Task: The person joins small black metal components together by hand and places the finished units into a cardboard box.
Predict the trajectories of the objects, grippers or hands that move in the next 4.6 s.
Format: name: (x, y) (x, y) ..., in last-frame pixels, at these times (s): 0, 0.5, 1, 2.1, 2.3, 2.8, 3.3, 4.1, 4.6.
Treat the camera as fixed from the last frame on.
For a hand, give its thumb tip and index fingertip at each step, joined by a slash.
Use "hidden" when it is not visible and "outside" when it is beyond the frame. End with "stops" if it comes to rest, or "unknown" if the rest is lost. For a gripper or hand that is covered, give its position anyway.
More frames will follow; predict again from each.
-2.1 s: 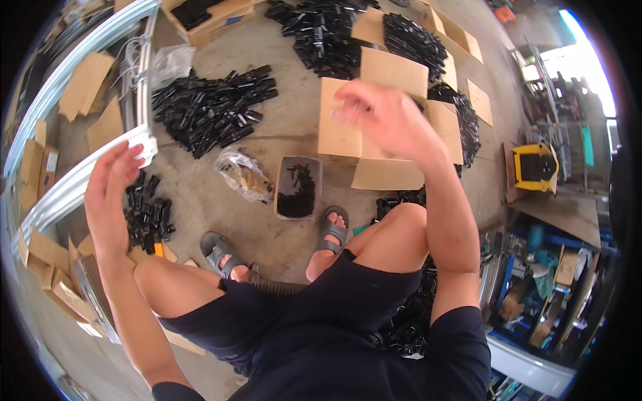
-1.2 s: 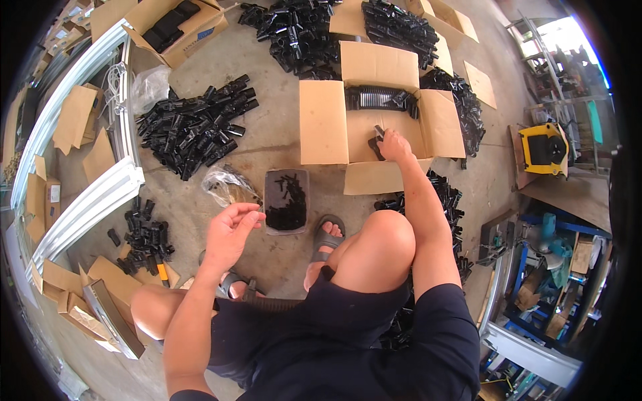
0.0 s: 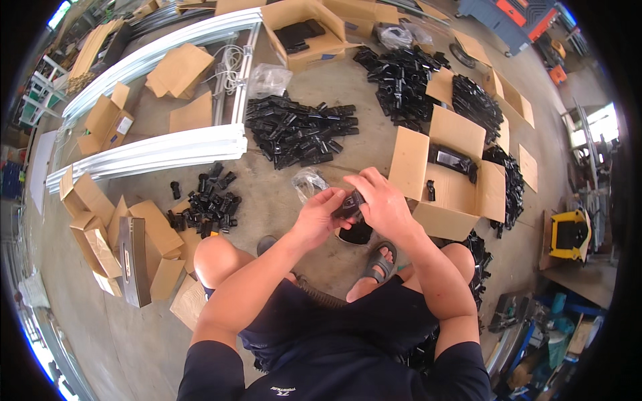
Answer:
black metal pipe clamp: (348, 206) (335, 182) (340, 183) (353, 169) (356, 173) (359, 178) (362, 181) (342, 175) (333, 182)
left hand: (339, 190)/(352, 191) (327, 175)/(335, 164) (329, 175)/(335, 167) (343, 183)/(341, 159) (347, 189)/(344, 162) (350, 200)/(346, 169) (347, 200)/(346, 171) (341, 186)/(323, 155) (335, 202)/(323, 159)
right hand: (363, 198)/(351, 181) (348, 190)/(352, 173) (342, 197)/(347, 167) (352, 185)/(355, 167) (355, 185)/(356, 169) (358, 191)/(359, 172) (361, 193)/(359, 166) (366, 191)/(370, 194) (355, 214)/(357, 212)

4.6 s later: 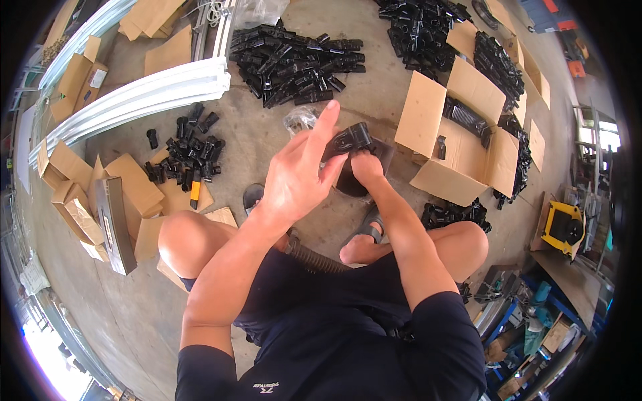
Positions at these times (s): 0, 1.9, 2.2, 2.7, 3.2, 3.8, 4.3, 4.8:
black metal pipe clamp: (348, 141) (310, 98) (280, 95) (309, 94) (351, 108) (354, 112) (353, 111) (360, 112)
left hand: (340, 157)/(330, 102) (300, 112)/(296, 101) (264, 112)/(271, 103) (292, 107)/(297, 103) (336, 115)/(338, 112) (339, 119)/(340, 114) (339, 121)/(337, 115) (345, 126)/(341, 120)
right hand: (354, 160)/(356, 159) (327, 151)/(330, 152) (325, 151)/(328, 150) (342, 114)/(339, 110) (369, 123)/(369, 113) (366, 120)/(373, 120) (358, 123)/(374, 118) (360, 124)/(377, 121)

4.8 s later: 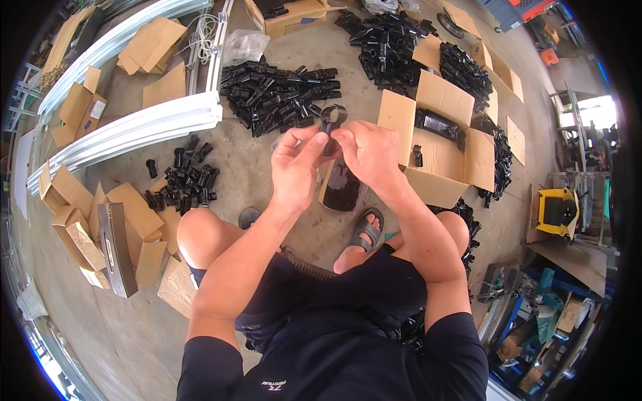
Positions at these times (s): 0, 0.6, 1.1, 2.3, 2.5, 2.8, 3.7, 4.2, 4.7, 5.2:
black metal pipe clamp: (331, 125) (332, 126) (338, 131) (343, 132) (323, 130) (175, 112) hidden hidden hidden hidden
left hand: (320, 137)/(316, 133) (320, 138)/(317, 131) (325, 143)/(325, 135) (329, 146)/(327, 136) (312, 141)/(308, 131) (175, 126)/(173, 120) (272, 136)/(280, 129) (327, 165)/(326, 161) (338, 179)/(336, 171) (339, 180)/(336, 174)
right hand: (333, 136)/(347, 132) (334, 134)/(349, 137) (336, 145)/(353, 138) (338, 140)/(356, 143) (334, 139)/(357, 149) (354, 140)/(379, 152) (422, 134)/(427, 134) (415, 125)/(414, 129) (412, 143)/(421, 139) (418, 142)/(418, 147)

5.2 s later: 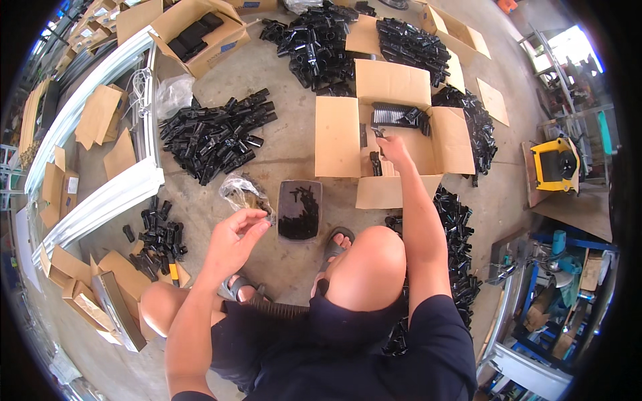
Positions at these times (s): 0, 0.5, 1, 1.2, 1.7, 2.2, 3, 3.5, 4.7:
black metal pipe clamp: (378, 133) (244, 210) (238, 221) (236, 216) (244, 217) (246, 222) (250, 222) (250, 228) (248, 221)
left hand: (263, 227)/(263, 217) (240, 221)/(252, 195) (224, 227)/(237, 213) (233, 230)/(239, 210) (250, 235)/(252, 217) (253, 238)/(253, 216) (255, 240)/(253, 213) (255, 245)/(253, 219) (253, 237)/(248, 210)
right hand: (372, 140)/(376, 144) (262, 230)/(255, 202) (243, 217)/(243, 197) (243, 215)/(244, 193) (244, 232)/(240, 206) (242, 235)/(236, 212) (245, 233)/(238, 210) (248, 235)/(238, 210) (239, 223)/(234, 202)

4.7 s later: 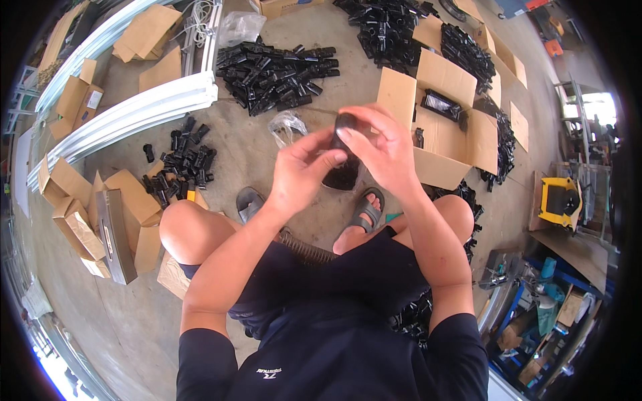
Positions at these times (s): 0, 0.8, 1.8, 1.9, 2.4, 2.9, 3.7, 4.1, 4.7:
black metal pipe clamp: (345, 135) (310, 112) (325, 131) (320, 137) (315, 135) (266, 94) (284, 74) (336, 99) (334, 99)
left hand: (341, 153)/(340, 129) (309, 132)/(281, 86) (306, 147)/(315, 100) (307, 149)/(316, 101) (308, 150)/(309, 111) (259, 108)/(258, 97) (270, 87)/(275, 83) (322, 108)/(326, 103) (322, 109)/(323, 102)
right hand: (344, 132)/(343, 112) (345, 150)/(348, 149) (333, 131)/(330, 122) (327, 137)/(324, 129) (329, 130)/(326, 121) (314, 147)/(316, 148) (311, 127)/(309, 126) (362, 107)/(359, 97) (349, 108)/(347, 99)

